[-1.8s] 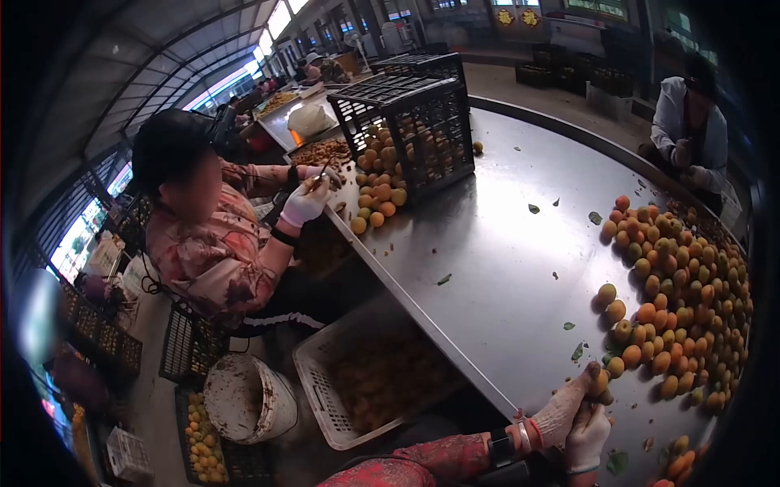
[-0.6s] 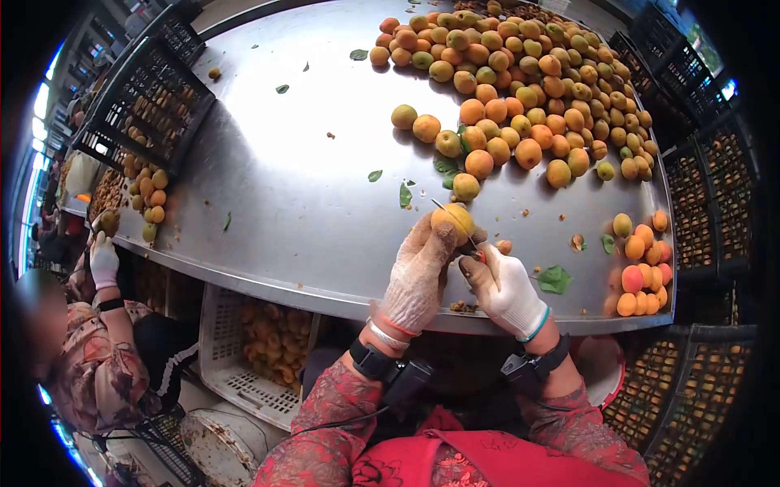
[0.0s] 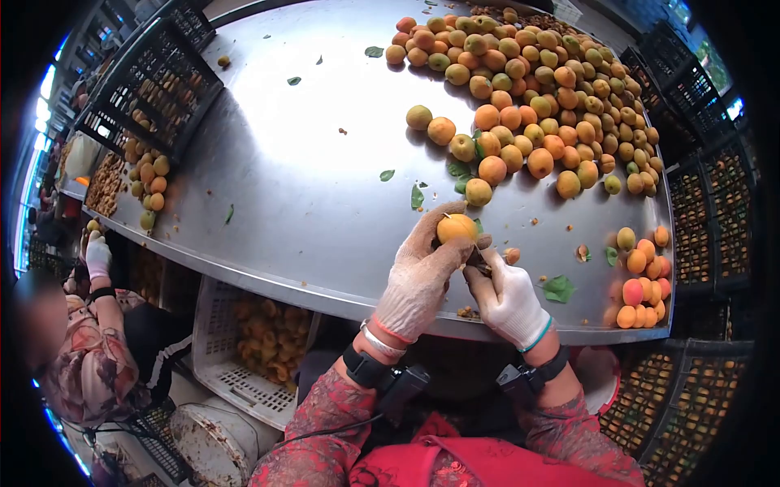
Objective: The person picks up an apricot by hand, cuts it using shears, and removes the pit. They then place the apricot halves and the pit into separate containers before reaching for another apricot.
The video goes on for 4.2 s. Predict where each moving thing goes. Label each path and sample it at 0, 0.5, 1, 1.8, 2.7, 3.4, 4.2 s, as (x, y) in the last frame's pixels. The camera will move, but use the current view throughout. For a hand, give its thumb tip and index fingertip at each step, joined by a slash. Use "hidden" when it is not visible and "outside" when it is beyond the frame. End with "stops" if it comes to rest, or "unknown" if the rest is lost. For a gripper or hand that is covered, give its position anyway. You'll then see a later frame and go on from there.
curved knife with red handle: (479, 258) (465, 265) (465, 273) (486, 271) (526, 261) (517, 258) (604, 282)
yellow apricot: (457, 230) (439, 237) (441, 241) (479, 251) (476, 257) (469, 254) (483, 281)
left hand: (467, 234)/(466, 208) (448, 231)/(456, 222) (448, 248)/(453, 220) (487, 264)/(479, 228) (473, 254)/(477, 238) (479, 269)/(465, 227) (490, 288)/(487, 250)
right hand: (467, 277)/(471, 260) (458, 282)/(449, 287) (458, 287)/(446, 293) (476, 282)/(496, 232) (502, 260)/(499, 236) (495, 257)/(492, 251) (607, 260)/(612, 216)

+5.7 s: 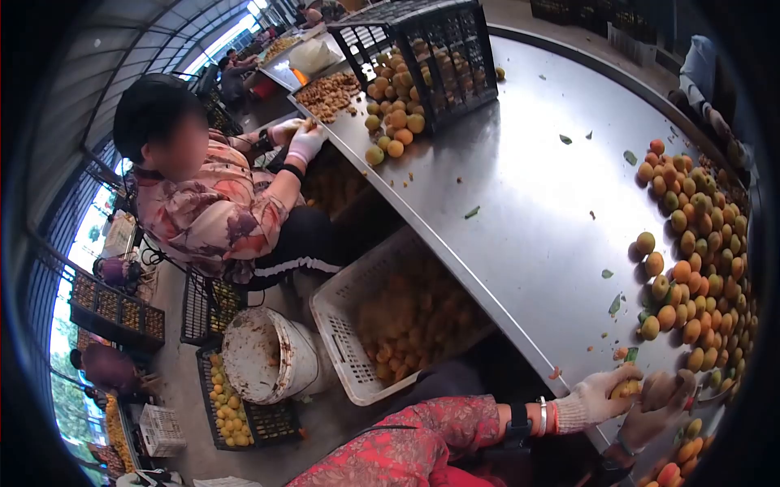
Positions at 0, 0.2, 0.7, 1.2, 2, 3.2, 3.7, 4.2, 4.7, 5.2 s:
curved knife with red handle: (691, 398) (689, 399) (688, 403) (685, 399) (678, 395) (653, 390) (647, 386) (659, 392) (651, 396) (650, 396)
yellow apricot: (626, 390) (626, 391) (628, 394) (618, 395) (619, 400) (629, 374) (629, 373) (631, 386) stops
left hand: (628, 401)/(636, 376) (622, 406)/(637, 377) (621, 410)/(637, 385) (618, 411)/(632, 387) (618, 417)/(631, 389) (626, 389)/(635, 357) (630, 372)/(633, 359) (626, 351)/(633, 347) (629, 361)/(633, 366) (627, 379)/(635, 367)
right hand: (647, 392)/(684, 366) (645, 390)/(682, 368) (682, 386)/(674, 381) (677, 383)/(669, 379) (684, 379)/(670, 379) (639, 378)/(635, 367) (635, 374)/(632, 360) (648, 384)/(636, 367) (633, 384)/(639, 368) (634, 384)/(640, 368)

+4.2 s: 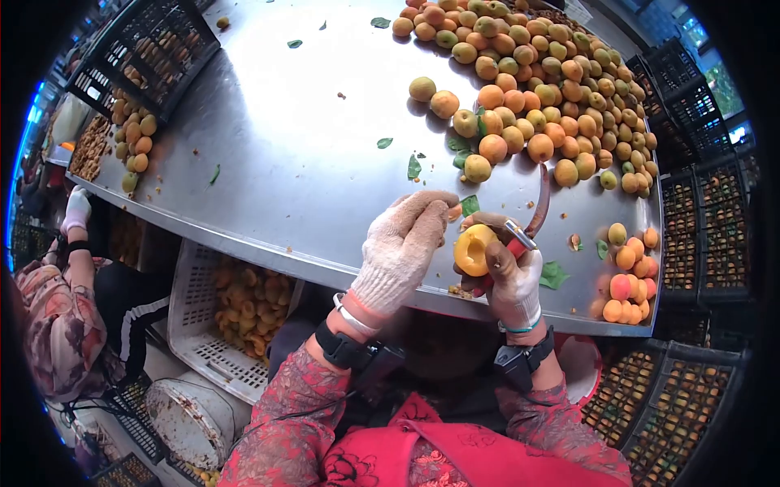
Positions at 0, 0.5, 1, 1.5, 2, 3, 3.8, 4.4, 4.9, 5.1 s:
curved knife with red handle: (524, 237) (518, 245) (517, 246) (528, 232) (544, 238) (588, 210) (633, 233) (657, 246) (595, 232) (557, 227)
red-blushed orange apricot: (492, 149) (492, 149) (492, 149) (492, 149) (492, 149) (492, 149) (565, 206) (566, 218) (541, 216) (517, 220)
small yellow-green apricot: (466, 123) (466, 123) (466, 123) (466, 123) (466, 123) (466, 123) (538, 215) hidden hidden hidden
yellow-green apricot: (478, 168) (478, 168) (478, 168) (478, 168) (478, 168) (478, 168) (565, 236) (588, 278) (603, 307) (603, 307)
left hand: (440, 214)/(451, 204) (453, 223)/(464, 224) (465, 244)/(467, 224) (456, 224)/(459, 219) (464, 233)/(472, 209) (439, 123)/(449, 82) (542, 232)/(544, 197) (574, 234)/(583, 209) (570, 225)/(560, 192) (535, 216)/(534, 193)
right hand: (494, 239)/(472, 223) (478, 246)/(477, 222) (479, 246)/(478, 221) (495, 231)/(480, 223) (529, 234)/(507, 223) (580, 216)/(567, 214) (629, 228)/(615, 235) (660, 245)/(637, 240) (595, 242)/(571, 239) (556, 241)/(537, 245)

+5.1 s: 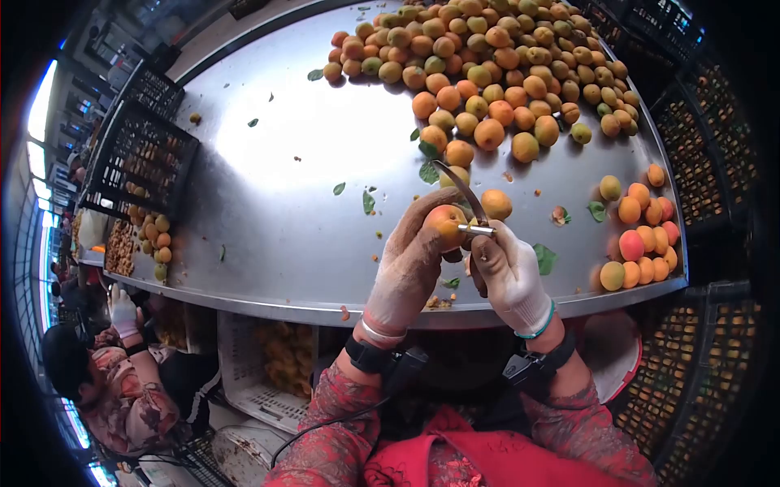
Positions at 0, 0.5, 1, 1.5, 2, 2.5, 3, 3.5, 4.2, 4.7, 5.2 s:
curved knife with red handle: (481, 222) (419, 251) (428, 252) (402, 227) (379, 236) (388, 263) (397, 291) (403, 262) (389, 258) (380, 274) (380, 282)
red-blushed orange apricot: (445, 228) (400, 256) (408, 257) (406, 238) (365, 260) (325, 327) (354, 293) (365, 243) (360, 241) (358, 249) (356, 249)
left hand: (437, 224)/(448, 196) (351, 224)/(403, 232) (382, 241)/(401, 251) (390, 235)/(387, 232) (361, 293)/(345, 257) (301, 356)/(317, 322) (327, 318)/(349, 263) (355, 255)/(361, 214) (352, 254)/(348, 222) (306, 247)/(360, 240) (295, 251)/(352, 237)
right hand: (476, 239)/(471, 246) (409, 271)/(423, 263) (419, 267)/(423, 262) (400, 247)/(397, 251) (391, 248)/(360, 248) (415, 309)/(406, 305) (393, 318)/(406, 305) (397, 287)/(410, 278) (382, 280)/(396, 272) (370, 290)/(387, 278) (367, 299)/(389, 291)

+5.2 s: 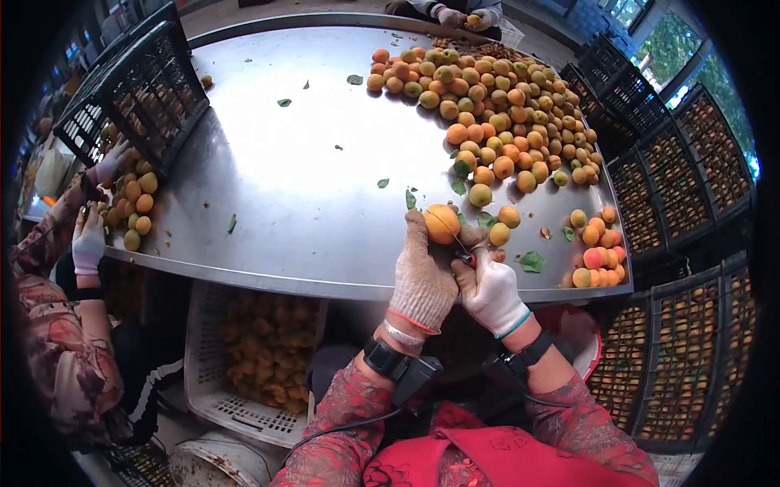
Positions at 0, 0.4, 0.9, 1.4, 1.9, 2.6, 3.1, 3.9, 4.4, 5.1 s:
curved knife with red handle: (464, 250) (461, 251) (474, 254) (479, 249) (479, 258) (480, 266) (501, 261) (521, 238) (521, 255) (535, 254)
red-blushed orange apricot: (440, 224) (438, 221) (457, 225) (470, 226) (466, 228) (463, 241) (490, 246) (493, 254) (491, 250) (491, 262)
left hand: (407, 210)/(455, 209) (406, 209)/(453, 206) (433, 214)/(465, 201) (458, 218)/(479, 215) (446, 216)/(483, 226) (478, 239)/(479, 231) (489, 249)/(493, 231) (488, 241)/(492, 237) (498, 258)/(489, 228) (506, 268)/(497, 243)
right hand: (453, 263)/(468, 259) (451, 264)/(464, 260) (464, 264)/(473, 256) (475, 265)/(481, 257) (469, 270)/(477, 267) (474, 276)/(464, 275) (494, 269)/(502, 234) (507, 240)/(501, 239) (506, 251)/(503, 249) (514, 250)/(514, 242)

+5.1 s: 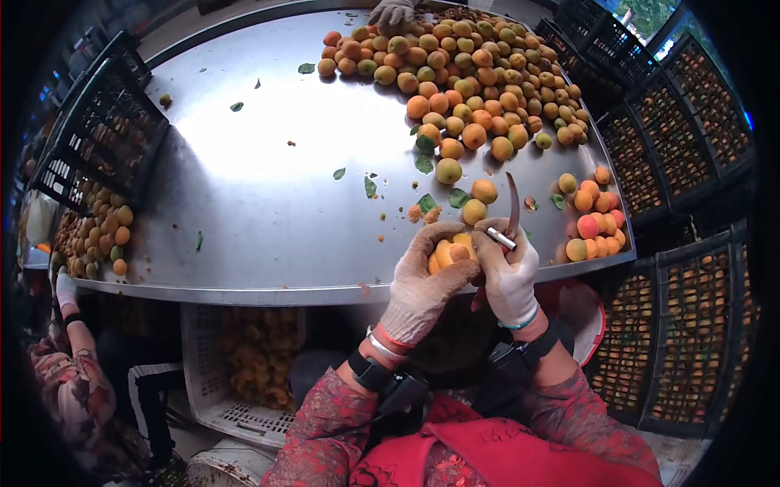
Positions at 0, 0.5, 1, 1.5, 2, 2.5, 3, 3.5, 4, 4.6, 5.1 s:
curved knife with red handle: (507, 239) (590, 216) (584, 221) (550, 193) (537, 208) (539, 225) (465, 213) (504, 183) (508, 182) (493, 205) (511, 208)
red-blushed orange apricot: (452, 254) (460, 265) (456, 268) (455, 268) (464, 278) (466, 267) (439, 259) (374, 247) hidden hidden hidden
orange-yellow apricot: (484, 191) (484, 191) (484, 191) (484, 191) (484, 191) (484, 191) (484, 191) (485, 191) (494, 188) (467, 200) (440, 209)
left hand: (469, 261)/(459, 230) (479, 275)/(473, 238) (478, 276)/(471, 241) (476, 274)/(473, 242) (482, 293)/(482, 258) (461, 254)/(474, 239) (444, 252)/(441, 222) (367, 244)/(366, 222) (255, 304)/(240, 287) (473, 204)/(467, 179) (458, 229)/(435, 185)
right hand: (480, 237)/(481, 227) (569, 192)/(560, 159) (557, 207)/(553, 170) (535, 175)/(519, 171) (527, 186)/(517, 187) (532, 193)/(519, 189) (454, 217)/(463, 201) (491, 191)/(502, 180) (493, 197)/(495, 183) (472, 224)/(476, 173) (529, 174)/(501, 182)

